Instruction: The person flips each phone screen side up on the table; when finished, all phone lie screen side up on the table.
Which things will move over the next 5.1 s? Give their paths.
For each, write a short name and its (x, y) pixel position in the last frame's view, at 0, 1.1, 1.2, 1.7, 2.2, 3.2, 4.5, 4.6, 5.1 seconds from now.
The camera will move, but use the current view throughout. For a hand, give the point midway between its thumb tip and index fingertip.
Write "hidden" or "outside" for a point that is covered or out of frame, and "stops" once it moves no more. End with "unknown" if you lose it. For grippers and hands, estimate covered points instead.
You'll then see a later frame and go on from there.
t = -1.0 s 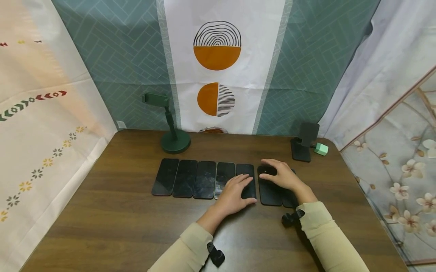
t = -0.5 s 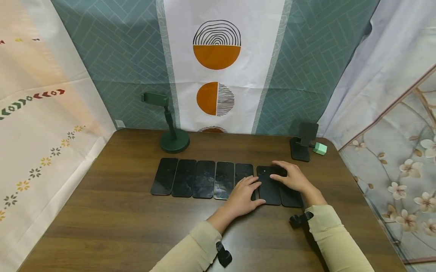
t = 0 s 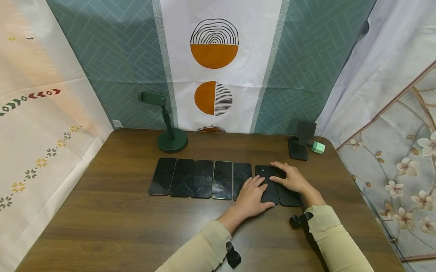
left hand: (270, 195) (276, 191) (276, 190) (277, 189) (277, 190) (264, 189) (264, 190) (263, 190) (264, 187)

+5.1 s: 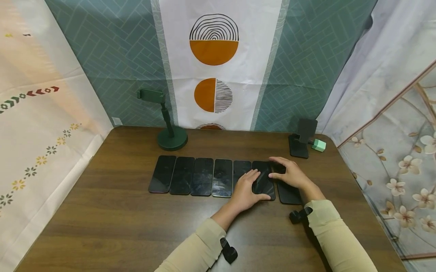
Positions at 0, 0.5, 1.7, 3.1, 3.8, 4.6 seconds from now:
black smartphone: (288, 186) (288, 186) (288, 186) (285, 179) (286, 178) (281, 178)
left hand: (264, 185) (281, 187) (288, 197) (289, 189) (288, 187) (281, 186)
right hand: (268, 167) (286, 168) (291, 171) (287, 167) (286, 171) (283, 169)

